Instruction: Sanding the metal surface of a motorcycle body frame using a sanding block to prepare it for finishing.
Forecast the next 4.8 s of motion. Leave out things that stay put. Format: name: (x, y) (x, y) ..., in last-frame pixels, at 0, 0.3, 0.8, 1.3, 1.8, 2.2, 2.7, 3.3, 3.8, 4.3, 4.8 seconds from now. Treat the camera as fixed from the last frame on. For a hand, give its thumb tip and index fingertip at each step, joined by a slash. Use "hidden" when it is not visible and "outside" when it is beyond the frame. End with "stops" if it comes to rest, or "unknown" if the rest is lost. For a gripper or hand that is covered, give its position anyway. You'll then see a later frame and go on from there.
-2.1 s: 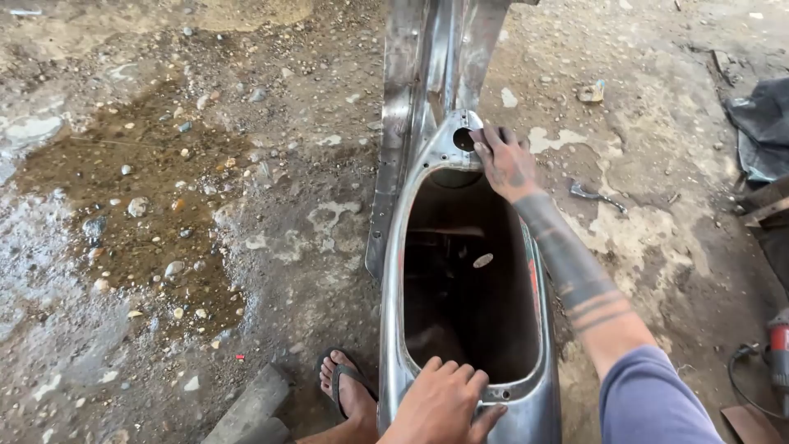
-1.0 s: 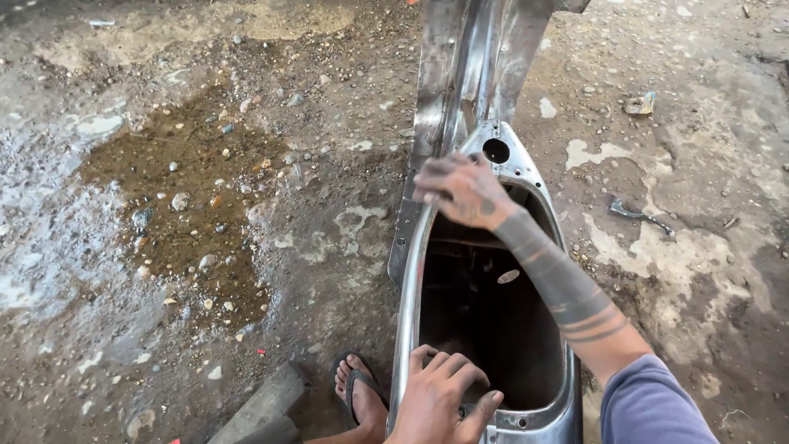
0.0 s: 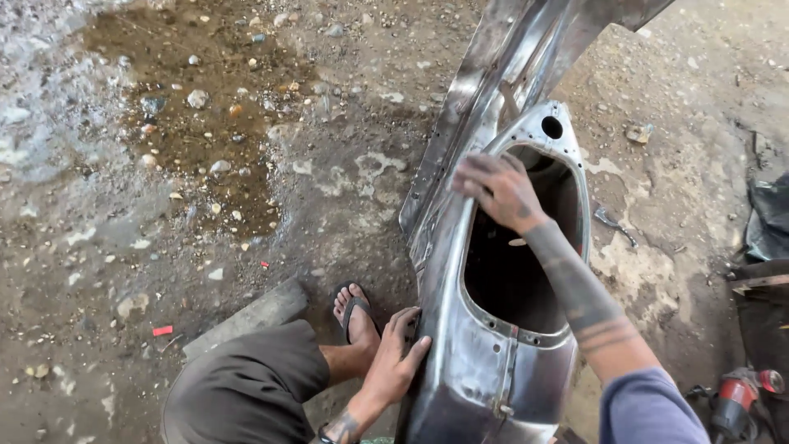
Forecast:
reddish-brown sandpaper-wrapped sanding block: hidden hidden hidden hidden hidden (452, 364) (450, 422) outside (480, 430) (484, 424) (490, 422)
left hand: (425, 340)/(418, 311) (424, 349)/(420, 325) (423, 357)/(426, 346) (418, 370)/(425, 363) (412, 413)/(421, 400) (404, 419)/(410, 382) (414, 443)/(407, 387) (401, 443)/(394, 394) outside/(469, 409) outside/(482, 393) outside/(489, 395)
right hand: (461, 189)/(455, 172) (451, 273)/(436, 254) (447, 291)/(442, 271) (440, 346)/(421, 335) (433, 353)/(427, 327) (443, 378)/(443, 348) (437, 436)/(456, 413) outside/(451, 443) outside/(480, 408) (462, 429)/(494, 389) (462, 430)/(503, 397)

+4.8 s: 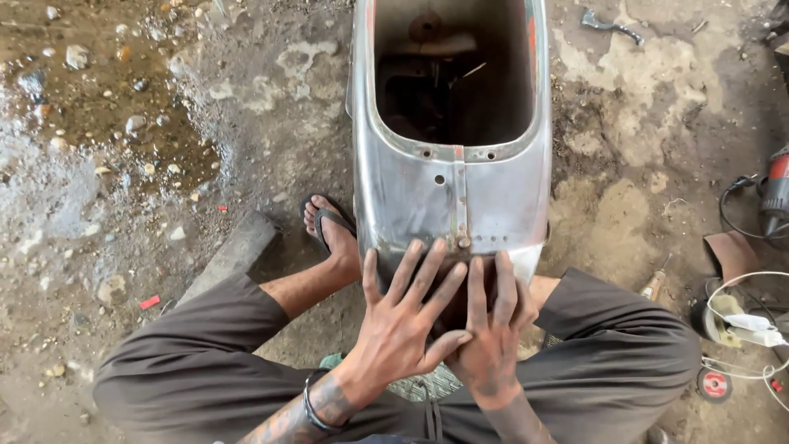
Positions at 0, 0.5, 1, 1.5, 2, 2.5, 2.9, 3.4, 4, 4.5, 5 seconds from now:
reddish-brown sandpaper-wrapped sanding block: (466, 294) (459, 301) (471, 305) (471, 307) (465, 311) (462, 313) (459, 306) (462, 309) (456, 309) (467, 300) (444, 324)
left hand: (466, 334)/(458, 267) (445, 307)/(458, 273) (449, 316)/(458, 288) (445, 313)/(458, 278) (440, 315)/(455, 280) (436, 317)/(453, 278) (431, 328)/(445, 275) (425, 332)/(444, 282) (417, 308)/(398, 270) (415, 315)/(392, 270) (410, 313)/(389, 270)
right hand: (441, 311)/(474, 264) (436, 341)/(473, 280) (439, 322)/(467, 284) (447, 336)/(469, 280) (435, 335)/(463, 274) (433, 342)/(466, 272) (427, 338)/(473, 264) (429, 341)/(474, 267) (428, 338)/(471, 268) (432, 322)/(482, 257) (420, 351)/(458, 284)

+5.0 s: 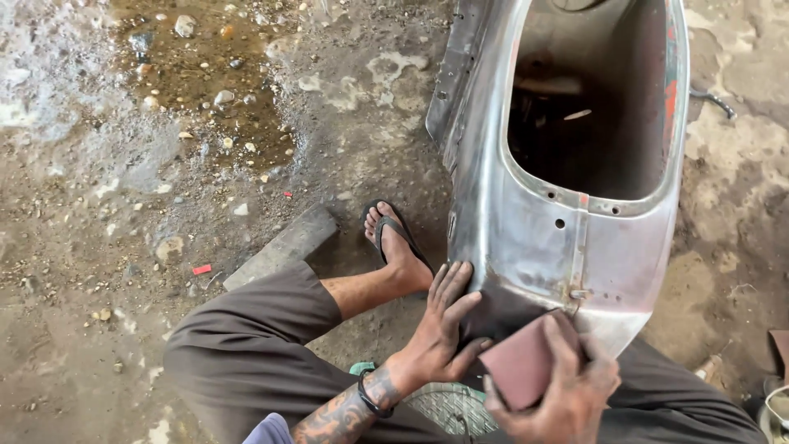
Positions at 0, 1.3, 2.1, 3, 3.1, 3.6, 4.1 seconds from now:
reddish-brown sandpaper-wrapped sanding block: (526, 360) (553, 348) (555, 341) (532, 334) (528, 336) (569, 338) (579, 337)
left hand: (487, 340)/(479, 293) (524, 372)/(549, 362) (541, 370)/(576, 342) (534, 366)/(534, 338) (539, 375)/(524, 338) (550, 386)/(533, 349) (558, 355)/(586, 335)
right hand: (491, 381)/(552, 323) (522, 406)/(595, 328) (569, 345)/(571, 326) (512, 397)/(555, 355) (513, 391)/(560, 356) (590, 351)/(588, 339) (594, 357)/(598, 328)

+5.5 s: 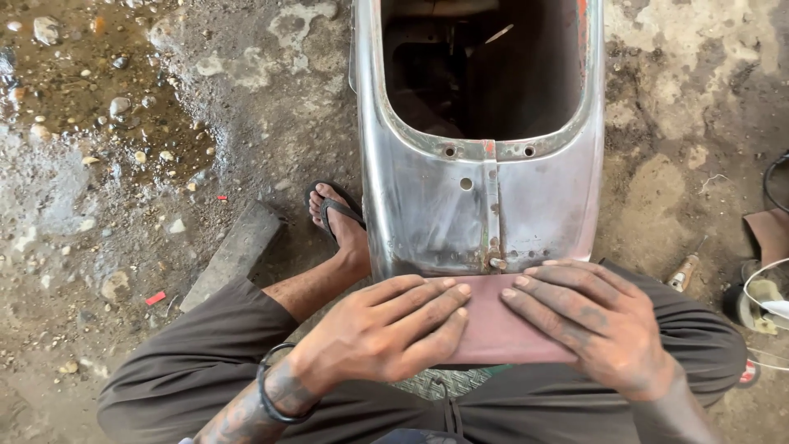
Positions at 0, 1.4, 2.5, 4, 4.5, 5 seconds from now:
reddish-brown sandpaper-wrapped sanding block: (499, 319) (493, 320) (513, 340) (501, 311) (494, 308) (496, 304)
left hand: (449, 323)/(457, 312) (453, 336)/(462, 309) (472, 335)/(472, 317) (463, 342)/(467, 297) (449, 318)/(459, 297) (446, 312)/(450, 300)
right hand: (530, 323)/(508, 291) (533, 324)/(504, 283) (565, 382)/(544, 313) (564, 361)/(515, 280) (549, 327)/(511, 270) (511, 313)/(510, 278)

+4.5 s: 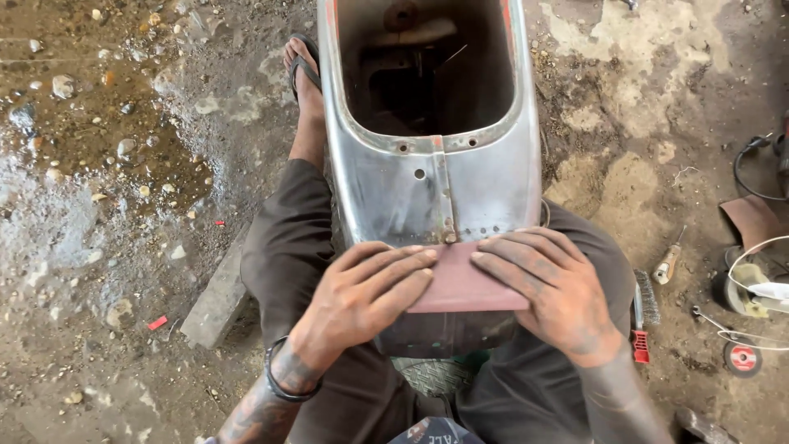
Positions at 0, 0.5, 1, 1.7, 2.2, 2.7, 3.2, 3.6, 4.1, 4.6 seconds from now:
reddish-brown sandpaper-wrapped sanding block: (459, 279) (467, 283) (473, 284) (483, 286) (490, 289) (500, 282) (511, 267) (463, 268) (457, 270) (458, 299)
left hand: (416, 284)/(429, 272) (423, 292)/(425, 280) (425, 298)/(433, 281) (429, 297)/(441, 282) (439, 298)/(446, 284) (443, 293)/(452, 277) (453, 279)/(456, 260) (413, 277)/(413, 257) (407, 275)/(408, 256) (407, 304)/(417, 283)
right hand: (507, 290)/(476, 250) (483, 291)/(479, 260) (503, 300)/(485, 261) (503, 303)/(492, 264) (507, 312)/(496, 266) (525, 302)/(506, 264) (539, 282)/(518, 253) (498, 281)/(474, 251) (489, 281)/(470, 255) (502, 300)/(479, 275)

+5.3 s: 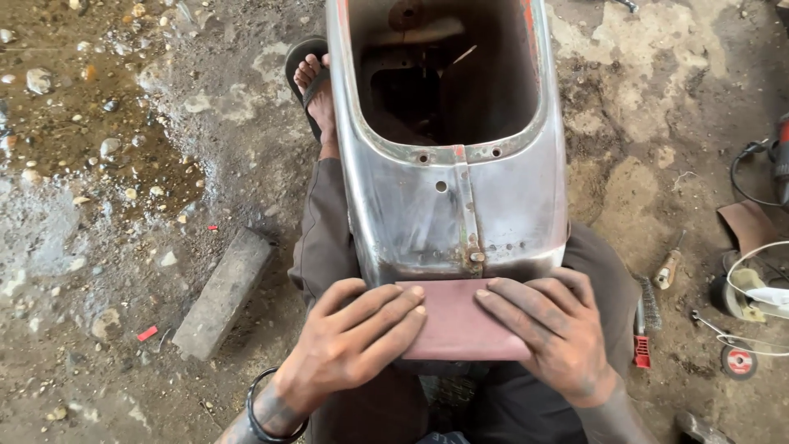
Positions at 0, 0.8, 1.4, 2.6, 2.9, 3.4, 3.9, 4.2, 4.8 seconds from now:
reddish-brown sandpaper-wrapped sanding block: (459, 321) (508, 324) (446, 392) outside outside (537, 400) (553, 432) (538, 410) (530, 422)
left hand: (410, 328)/(422, 308) (460, 331)/(468, 318) (397, 398)/(410, 377) outside outside/(508, 443) outside/(510, 424) outside/(533, 441) outside/(496, 414) outside/(501, 439)
right hand: (490, 325)/(480, 292) (538, 326)/(521, 296) (480, 402)/(469, 366) outside/(486, 411) outside/(495, 398) (541, 421)/(518, 362) outside/(543, 369) (549, 407)/(543, 360) (548, 419)/(534, 372)

